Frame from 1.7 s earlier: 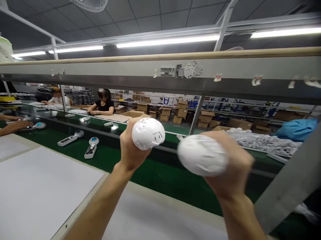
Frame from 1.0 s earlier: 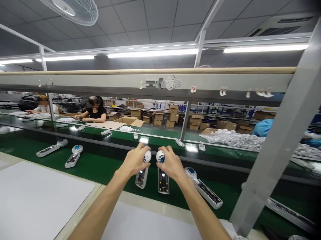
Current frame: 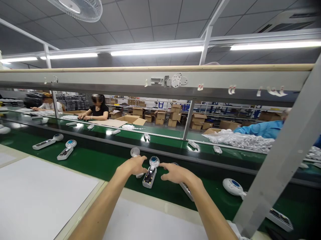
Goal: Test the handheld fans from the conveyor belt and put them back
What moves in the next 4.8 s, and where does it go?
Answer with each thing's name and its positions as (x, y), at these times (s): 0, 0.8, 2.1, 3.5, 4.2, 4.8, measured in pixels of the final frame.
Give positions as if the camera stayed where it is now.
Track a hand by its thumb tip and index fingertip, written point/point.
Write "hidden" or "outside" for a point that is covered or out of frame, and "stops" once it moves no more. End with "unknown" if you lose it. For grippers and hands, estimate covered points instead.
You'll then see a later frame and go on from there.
white handheld fan: (186, 189) (166, 153) (172, 135) (170, 136) (174, 135) hidden
left hand: (147, 170)/(146, 157) (150, 170)/(150, 157) (146, 153)/(154, 150) (141, 147)/(149, 147) (142, 150)/(151, 150) (142, 150)/(152, 150)
right hand: (163, 177)/(159, 164) (164, 159)/(167, 162) (172, 143)/(173, 134) (172, 144)/(171, 135) (175, 143)/(175, 133) (183, 145)/(186, 142)

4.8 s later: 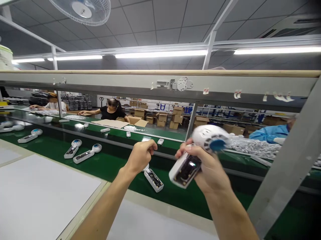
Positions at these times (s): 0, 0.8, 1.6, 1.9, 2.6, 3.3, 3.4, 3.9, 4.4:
white handheld fan: hidden (184, 162) (165, 168) (169, 180) (154, 184) stops
white handheld fan: (152, 178) (152, 178) (152, 178) (119, 166) (136, 142) (166, 143) (170, 147) (177, 154) (178, 155)
left hand: (146, 151)/(155, 152) (148, 151)/(157, 153) (140, 147)/(147, 147) (126, 157)/(122, 157) (139, 141)/(141, 142) (170, 162)/(164, 135) (176, 166)/(169, 138) (181, 172)/(177, 144) (183, 175)/(178, 145)
right hand: (188, 148)/(192, 145) (186, 151)/(188, 151) (165, 163)/(169, 162) (171, 174)/(175, 174) (174, 160)/(175, 161) (175, 146)/(169, 145) (181, 144)/(171, 144) stops

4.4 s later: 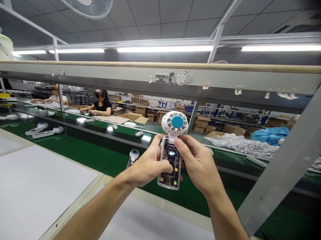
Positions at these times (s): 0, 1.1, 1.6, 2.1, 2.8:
white handheld fan: (172, 149) (182, 157) (177, 151) (174, 148) (166, 173)
left hand: (175, 169)/(174, 140) (183, 185)/(179, 139) (144, 134)/(140, 120) (144, 132)/(142, 124) (144, 134)/(145, 129)

